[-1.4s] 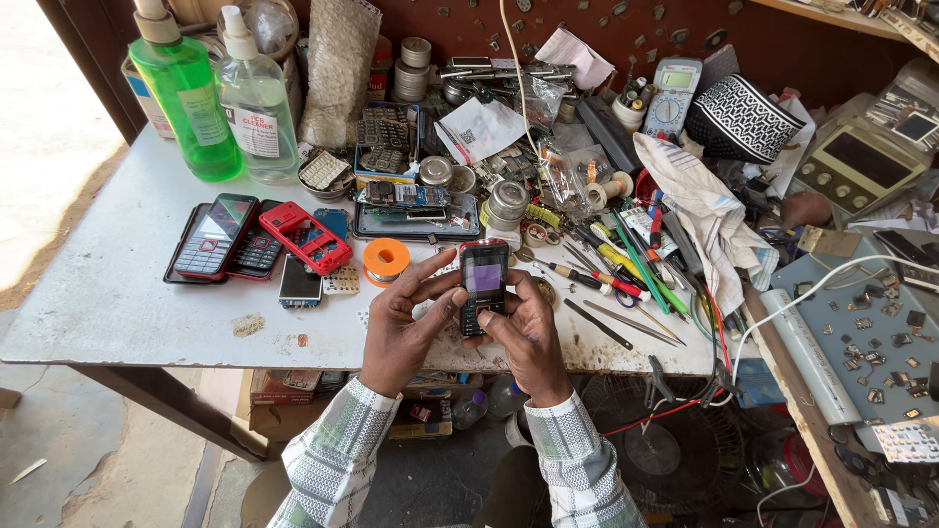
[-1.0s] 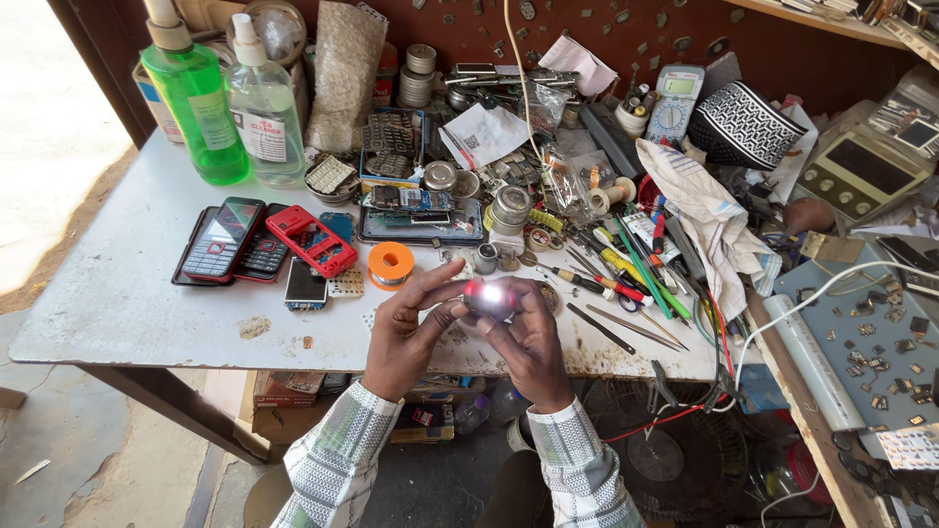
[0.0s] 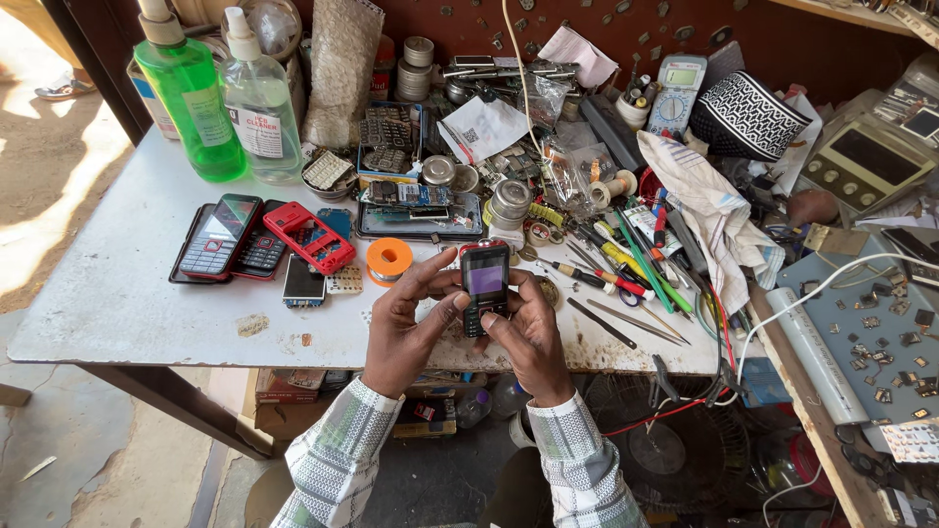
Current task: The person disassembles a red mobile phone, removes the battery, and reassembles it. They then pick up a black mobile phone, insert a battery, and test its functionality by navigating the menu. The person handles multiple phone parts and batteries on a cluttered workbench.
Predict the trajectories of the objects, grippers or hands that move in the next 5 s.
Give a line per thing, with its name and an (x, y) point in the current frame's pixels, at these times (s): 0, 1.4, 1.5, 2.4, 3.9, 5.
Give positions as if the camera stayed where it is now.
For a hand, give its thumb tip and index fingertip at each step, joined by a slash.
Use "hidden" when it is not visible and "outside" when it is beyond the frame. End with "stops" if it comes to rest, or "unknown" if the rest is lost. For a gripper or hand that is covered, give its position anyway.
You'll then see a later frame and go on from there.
red and black keypad phone: (484, 289) (484, 290) (485, 290) (489, 299) (488, 294) (441, 283)
left hand: (465, 302)/(453, 249) (464, 304)/(453, 252) (465, 308)/(453, 252) (465, 316)/(455, 264) (465, 312)/(452, 256) (414, 277)/(437, 244)
right hand: (488, 317)/(490, 276) (488, 318)/(490, 277) (488, 319)/(492, 278) (491, 323)/(497, 286) (488, 320)/(492, 282) (436, 347)/(459, 290)

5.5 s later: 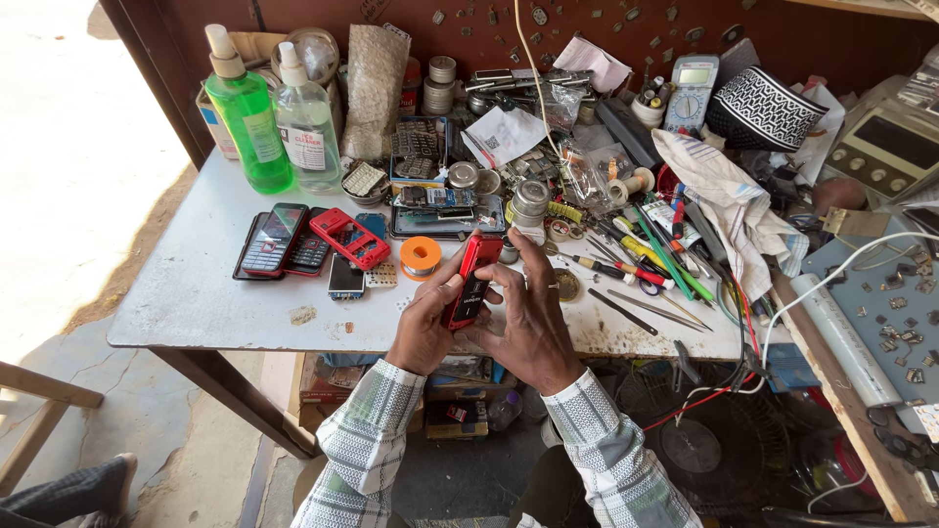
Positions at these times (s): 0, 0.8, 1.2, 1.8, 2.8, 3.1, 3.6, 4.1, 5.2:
red and black keypad phone: (472, 280) (446, 267) (452, 269) (334, 364) (251, 399) (231, 383) (242, 292) (258, 296) (395, 323)
black phone battery: (471, 296) (534, 311) (520, 315) hidden hidden hidden hidden hidden hidden
black phone back cover: hidden hidden hidden hidden hidden hidden (310, 267) (307, 266) (424, 317)
grey phone back cover: hidden hidden hidden hidden hidden (273, 211) (312, 212) (349, 214) (346, 226)
left hand: (454, 279)/(473, 241) (416, 255)/(448, 232) (419, 256)/(452, 232) (294, 368)/(320, 326) (202, 417)/(229, 360) (175, 399)/(202, 344) (263, 280)/(239, 254) (275, 279)/(255, 274) (346, 301)/(408, 279)
right hand: (462, 332)/(485, 270) (524, 320)/(541, 307) (523, 333)/(527, 323) (423, 294)/(425, 262) (265, 246)/(283, 242) (324, 199)/(329, 204) (371, 247)/(373, 249) (398, 216)/(397, 216) (408, 266)/(402, 262)

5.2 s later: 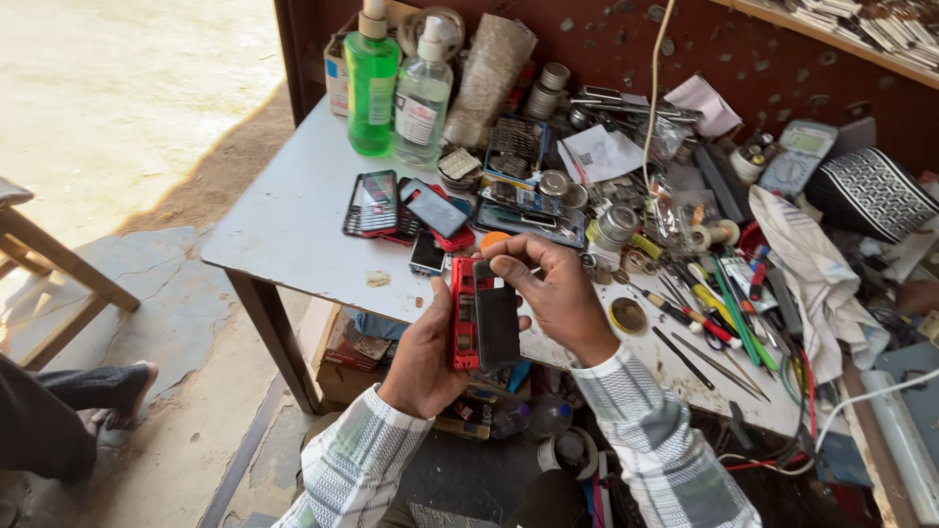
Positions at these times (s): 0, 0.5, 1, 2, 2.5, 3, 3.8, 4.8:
red and black keypad phone: (468, 314) (514, 329) (549, 335) (559, 337) (557, 330) (533, 319) (332, 229) (366, 220)
black phone back cover: (497, 315) (508, 326) (538, 327) (543, 343) (546, 327) hidden hidden hidden
left hand: (429, 281)/(490, 275) (466, 302)/(494, 266) (482, 298)/(511, 283) (501, 317)/(517, 306) (526, 332)/(512, 264) (492, 306)/(486, 261) (313, 210)/(313, 189) (510, 357)/(514, 323)
right hand: (497, 263)/(488, 257) (525, 315)/(553, 275) (560, 369)/(568, 332) (574, 363)/(576, 328) (570, 361)/(575, 319) (524, 374)/(524, 339) (610, 364)/(633, 341) (551, 367)/(560, 333)

